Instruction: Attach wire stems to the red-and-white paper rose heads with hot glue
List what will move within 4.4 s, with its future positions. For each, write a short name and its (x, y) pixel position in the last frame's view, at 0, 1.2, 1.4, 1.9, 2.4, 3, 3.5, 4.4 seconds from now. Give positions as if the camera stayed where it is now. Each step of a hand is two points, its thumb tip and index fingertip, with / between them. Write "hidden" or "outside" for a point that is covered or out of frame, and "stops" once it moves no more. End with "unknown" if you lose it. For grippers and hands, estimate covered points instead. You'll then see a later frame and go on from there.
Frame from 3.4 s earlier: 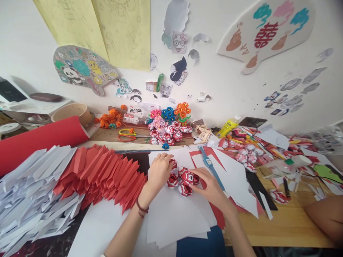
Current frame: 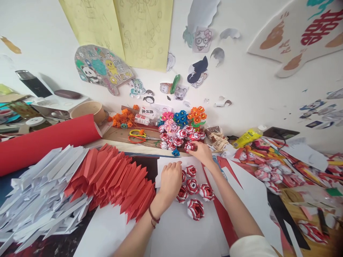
red-and-white paper rose: (191, 147) (204, 178) (205, 181) stops
red-and-white paper rose: (201, 135) (201, 135) (201, 135) (201, 135) (202, 136) (204, 138) (208, 164) (207, 165)
right hand: (188, 149)/(191, 143) (211, 176)/(206, 167) (211, 174)/(205, 168) (201, 141)/(203, 138) (201, 138)/(205, 136) (202, 140)/(208, 137) (206, 169)/(208, 156) (207, 171)/(208, 157)

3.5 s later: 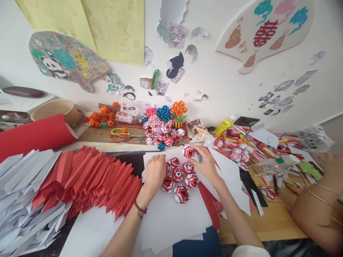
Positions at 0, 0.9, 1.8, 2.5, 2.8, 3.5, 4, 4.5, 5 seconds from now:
red-and-white paper rose: (189, 152) (188, 153) (184, 158) stops
red-and-white paper rose: (181, 133) (181, 133) (181, 133) (181, 133) (181, 133) (183, 125) (186, 127) (183, 129) (181, 158)
left hand: (164, 159)/(166, 158) (165, 159)/(167, 157) (160, 157)/(162, 154) (161, 160)/(164, 157) (161, 160)/(164, 158) (162, 160)/(165, 158) (162, 160)/(165, 159) (162, 159)/(165, 158) (181, 168)/(177, 152)
right hand: (189, 157)/(190, 145) (189, 159)/(189, 146) (189, 153)/(183, 153) (198, 152)/(193, 148) (184, 135)/(185, 131) (184, 134)/(184, 124) (184, 134)/(188, 125) (183, 137)/(188, 124) (181, 165)/(181, 148)

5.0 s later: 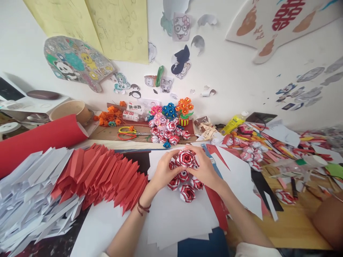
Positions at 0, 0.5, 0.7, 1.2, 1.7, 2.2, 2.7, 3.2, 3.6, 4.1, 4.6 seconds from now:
red-and-white paper rose: (185, 158) (203, 200) (202, 200) (200, 197) stops
red-and-white paper rose: (185, 135) (185, 135) (185, 135) (185, 135) (184, 134) (185, 123) (186, 128) (190, 126) (187, 130) stops
left hand: (186, 167)/(182, 151) (169, 155)/(173, 152) (168, 155)/(172, 152) (167, 156)/(170, 154) (167, 156)/(169, 155) (169, 158)/(172, 156) (169, 159)/(173, 158) (170, 160)/(174, 159) (169, 160)/(173, 158) (175, 170)/(179, 166) (171, 212)/(169, 225)
right hand: (186, 164)/(186, 147) (200, 204)/(206, 189) (198, 206)/(206, 190) (199, 204)/(208, 190) (179, 136)/(179, 126) (181, 124)/(184, 118) (186, 131)/(188, 118) (188, 128)/(191, 121) (190, 130)/(192, 124) (205, 196)/(202, 186) (199, 212)/(195, 201)

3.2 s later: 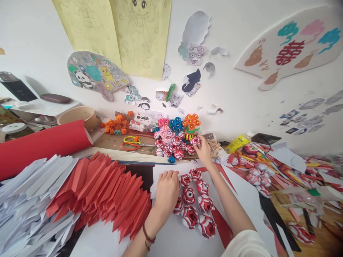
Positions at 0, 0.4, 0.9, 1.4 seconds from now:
left hand: (176, 177)/(179, 176) (175, 177)/(179, 175) (183, 191)/(186, 186) (177, 244)/outside
right hand: (194, 144)/(197, 136) (196, 145)/(199, 140) (215, 225)/(211, 212) (209, 246)/(204, 231)

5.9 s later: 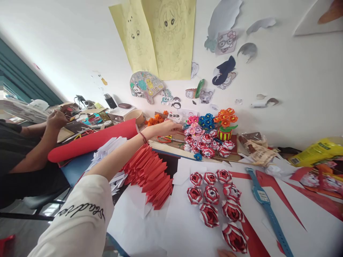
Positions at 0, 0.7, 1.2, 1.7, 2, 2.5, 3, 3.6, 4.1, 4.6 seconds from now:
thin wire stems: hidden (169, 114) (179, 139) (183, 157) (184, 157) (185, 159) (178, 165) (173, 173) (174, 172) (172, 171)
left hand: (182, 131)/(175, 131) (170, 128)/(166, 130) (179, 149)/(174, 149) (185, 166)/(184, 164) (188, 164)/(187, 163) (191, 163)/(183, 170) (185, 162)/(173, 168) (177, 161)/(176, 162) (178, 161)/(176, 162) (179, 148)/(172, 156)

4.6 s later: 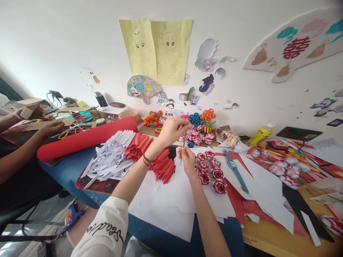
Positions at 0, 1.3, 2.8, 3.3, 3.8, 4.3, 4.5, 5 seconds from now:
thin wire stems: (183, 144) (184, 145) (187, 149) (185, 152) (185, 154) (186, 153) (185, 154) (186, 157)
left hand: (193, 124)/(186, 132) (193, 123)/(185, 131) (195, 137)/(185, 146) (194, 142)/(183, 151) (192, 143)/(186, 151) (192, 149)/(186, 154) (189, 148)/(188, 148) (186, 150)/(189, 146)
right hand: (183, 148)/(178, 153) (184, 148)/(179, 153) (186, 154)/(181, 160) (186, 154)/(180, 155) (186, 151)/(183, 158) stops

